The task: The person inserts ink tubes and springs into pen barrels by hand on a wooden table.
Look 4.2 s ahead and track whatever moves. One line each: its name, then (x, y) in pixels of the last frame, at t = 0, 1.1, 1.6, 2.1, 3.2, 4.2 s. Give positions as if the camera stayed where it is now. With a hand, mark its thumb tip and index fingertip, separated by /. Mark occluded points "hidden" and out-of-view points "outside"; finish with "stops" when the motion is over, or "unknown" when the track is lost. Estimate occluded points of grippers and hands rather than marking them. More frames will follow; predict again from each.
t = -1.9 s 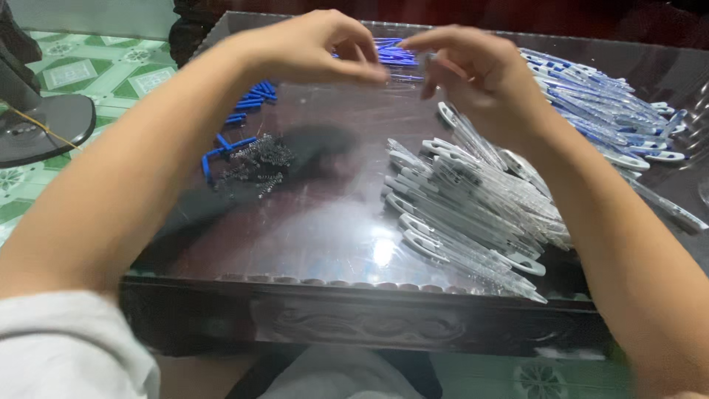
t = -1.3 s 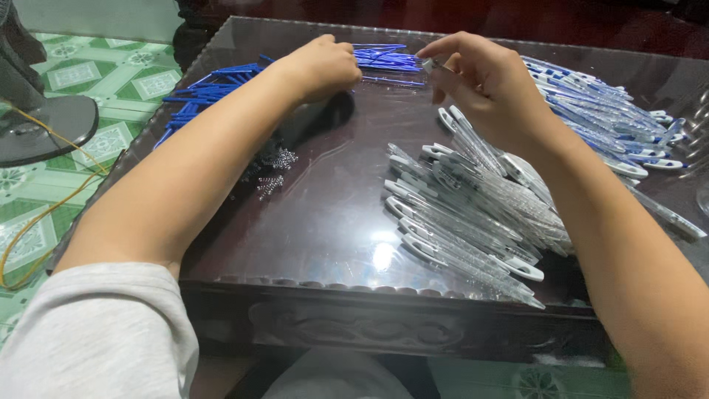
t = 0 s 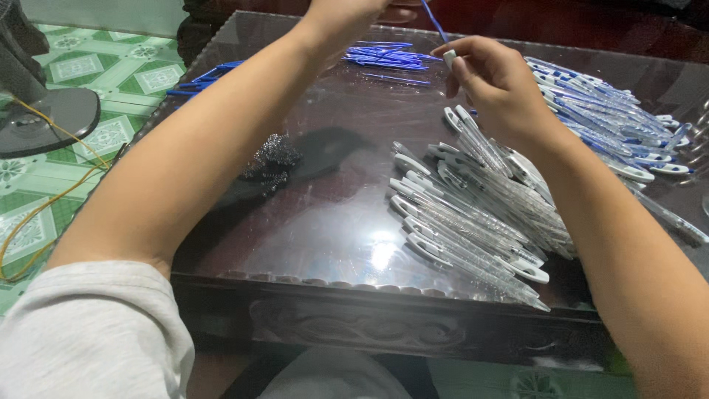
clear pen barrel with white clip: (455, 69) (463, 64) (462, 65) (470, 55) (454, 91) (455, 87)
thin blue ink tube: (433, 21) hidden hidden (450, 25) (407, 78) (406, 69)
right hand: (450, 60)/(434, 55) (460, 55)/(443, 47) (459, 58)/(444, 43) (464, 50)/(452, 41) (435, 90)/(415, 79) (435, 85)/(420, 76)

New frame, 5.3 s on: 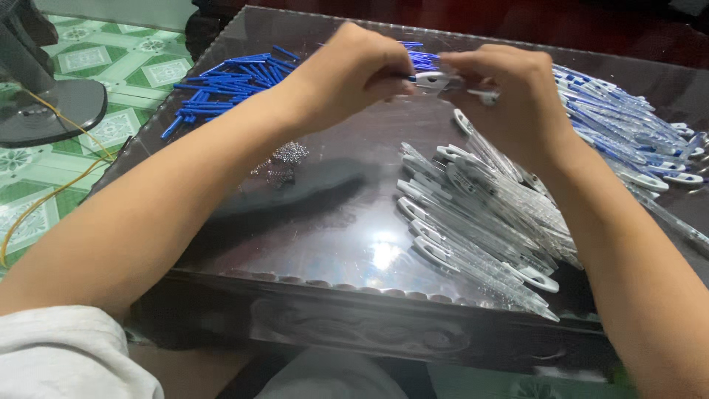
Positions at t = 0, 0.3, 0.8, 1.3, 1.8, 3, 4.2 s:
clear pen barrel with white clip: (456, 88) (460, 97) (460, 98) (577, 86) hidden hidden hidden
short blue pen plunger: (411, 79) (407, 94) hidden hidden hidden hidden hidden
clear pen barrel with white clip: hidden hidden hidden hidden hidden (505, 134) (494, 107)
left hand: (416, 91)/(401, 86) (409, 99)/(377, 95) (417, 99)/(395, 116) (386, 86)/(354, 86) (372, 94)/(347, 90) (287, 139)/(267, 133) (311, 126)/(316, 123)
right hand: (450, 96)/(439, 65) (437, 108)/(444, 93) (440, 105)/(443, 91) (557, 98)/(571, 87) (522, 142)/(528, 142) (522, 135)/(509, 139) (488, 107)/(490, 108)

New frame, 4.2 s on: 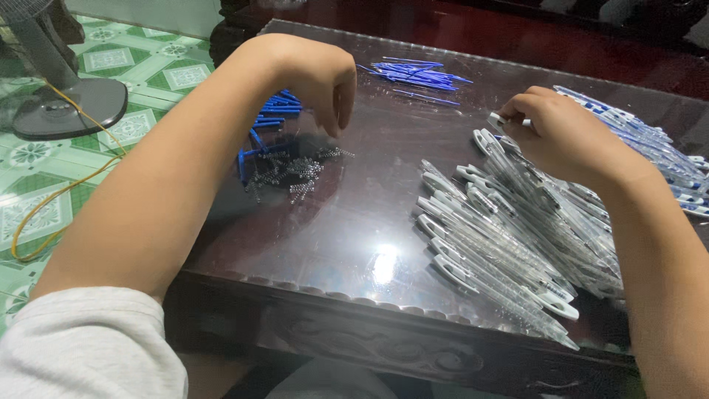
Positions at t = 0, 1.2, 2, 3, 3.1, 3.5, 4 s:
clear pen barrel with white clip: (510, 126) (485, 110) (515, 104) (505, 118) (503, 119) (515, 112) (511, 107)
small metal spring: hidden (474, 105) (484, 92) hidden hidden hidden hidden
left hand: (333, 135)/(337, 132) (480, 95)/(469, 89) (487, 85)/(480, 90) (356, 129)/(349, 131) (370, 120)/(357, 122) (478, 103)/(464, 124) (472, 88)/(456, 110)
right hand: (504, 126)/(506, 128) (489, 99)/(480, 107) (472, 99)/(485, 117) (464, 121)/(469, 128) (461, 123)/(464, 126) (466, 114)/(472, 107) (473, 104)/(465, 100)

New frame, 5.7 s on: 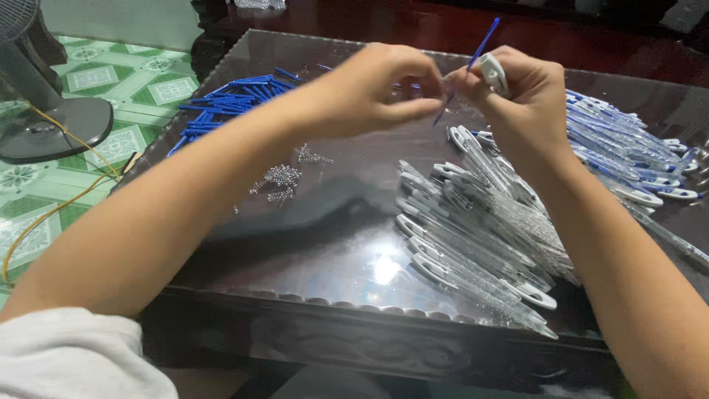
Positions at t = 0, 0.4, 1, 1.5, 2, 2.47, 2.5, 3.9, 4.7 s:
clear pen barrel with white clip: (498, 82) (492, 94) (476, 111) (481, 110) (481, 111) (483, 116) (485, 115) (448, 113) (474, 98)
thin blue ink tube: (468, 69) (462, 83) (435, 101) (434, 98) (432, 99) (445, 102) (443, 102) (398, 104) (402, 75)
short blue pen plunger: hidden hidden (309, 90) (400, 89) (400, 89) (430, 98) (428, 98) (357, 95) (320, 55)
left hand: (431, 106)/(421, 102) (271, 113)/(282, 101) (300, 94)/(302, 87) (383, 91)/(408, 81) (382, 90)/(407, 83) (417, 95)/(433, 98) (417, 94)/(432, 99) (383, 103)/(384, 106) (351, 61)/(350, 67)
right hand: (452, 76)/(463, 89) (452, 92)/(449, 93) (439, 116)/(438, 111) (441, 112)/(442, 112) (443, 114)/(447, 113) (445, 105)/(449, 103) (446, 104)/(448, 103) (398, 134)/(401, 102) (442, 100)/(426, 97)

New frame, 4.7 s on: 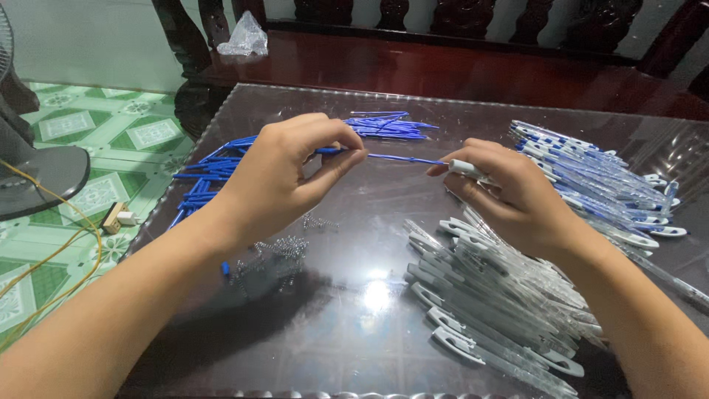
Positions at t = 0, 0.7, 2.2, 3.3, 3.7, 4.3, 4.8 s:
clear pen barrel with white clip: (481, 176) (473, 183) (428, 190) (425, 192) (530, 136) (566, 153) hidden
short blue pen plunger: (329, 150) (340, 157) (375, 181) (463, 135) (485, 124) hidden hidden
left hand: (361, 155)/(359, 158) (363, 164)/(363, 166) (370, 187)/(367, 179) (377, 170)/(370, 212) (352, 200)/(336, 194) (344, 209)/(325, 199) (349, 198)/(333, 193)
right hand: (449, 178)/(432, 173) (445, 186)/(432, 176) (417, 197)/(406, 170) (415, 195)/(405, 177) (512, 142)/(513, 130) (544, 151)/(550, 150) (496, 224)/(554, 224)

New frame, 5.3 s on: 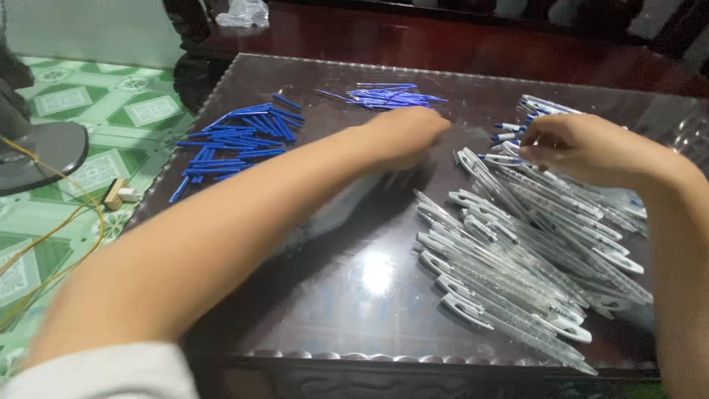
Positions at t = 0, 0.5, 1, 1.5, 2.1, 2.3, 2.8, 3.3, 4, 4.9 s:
clear pen barrel with white clip: (523, 154) (525, 145) (474, 148) (448, 163) (468, 134) (501, 137) (474, 137) (463, 149) (445, 153) (449, 155)
thin blue ink tube: hidden hidden hidden hidden hidden hidden hidden (399, 37) (400, 91) (415, 110)
left hand: (420, 149)/(426, 149) (442, 153)/(445, 149) (430, 144)/(439, 129) (407, 156)/(415, 153) (380, 103)/(378, 110) (333, 106)/(358, 94) (352, 108)/(360, 114) (415, 86)/(407, 78) (433, 134)/(422, 119) (271, 195)/(267, 187)
right hand: (522, 153)/(529, 163) (522, 145)/(530, 156) (468, 142)/(460, 155) (448, 157)/(439, 160) (471, 125)/(462, 130) (496, 104)/(482, 117) (472, 120)/(460, 132) (459, 134)/(449, 138) (445, 148)/(433, 145) (453, 147)/(432, 142)

